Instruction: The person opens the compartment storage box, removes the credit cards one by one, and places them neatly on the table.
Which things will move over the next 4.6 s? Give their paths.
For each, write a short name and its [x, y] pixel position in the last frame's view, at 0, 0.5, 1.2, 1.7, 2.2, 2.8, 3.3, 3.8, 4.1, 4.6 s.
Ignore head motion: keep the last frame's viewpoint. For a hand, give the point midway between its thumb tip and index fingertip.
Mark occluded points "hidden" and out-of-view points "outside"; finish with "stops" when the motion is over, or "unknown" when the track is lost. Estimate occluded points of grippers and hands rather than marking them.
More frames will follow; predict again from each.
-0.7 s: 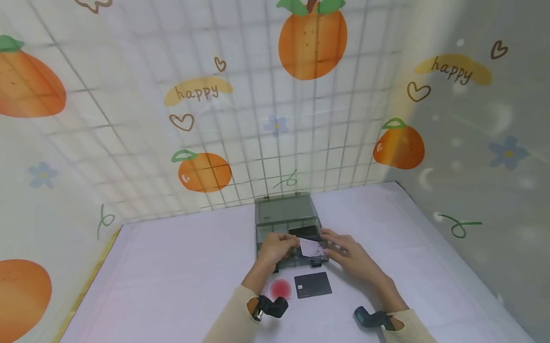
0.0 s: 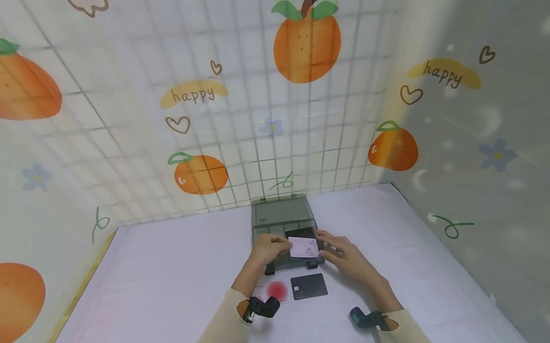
pale pink floral card: [303, 247] [288, 249] [274, 276] [272, 295] [271, 313] [272, 319] stops
left hand: [289, 243] [271, 247] [256, 274] [254, 293] [253, 313] [252, 320] [252, 322] [255, 296] [259, 259] [280, 236]

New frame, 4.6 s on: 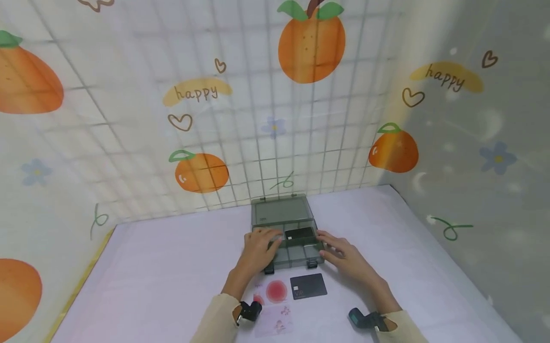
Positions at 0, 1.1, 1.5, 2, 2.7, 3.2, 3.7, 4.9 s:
black chip card: [300, 235] [300, 235] [300, 235] [301, 234] [303, 229] [304, 226] [301, 224] [305, 231]
left hand: [281, 236] [287, 225] [286, 226] [285, 221] [291, 223] [291, 224] [286, 223] [289, 231]

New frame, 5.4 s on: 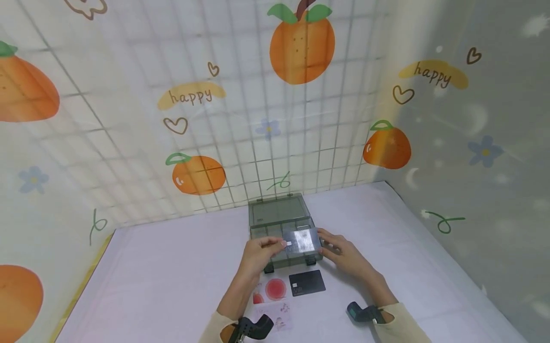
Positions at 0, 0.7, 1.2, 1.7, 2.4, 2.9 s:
black chip card: [302, 241] [303, 257] [306, 270] [307, 281] [312, 303] hidden
left hand: [284, 242] [284, 258] [287, 271] [288, 282] [293, 302] unknown

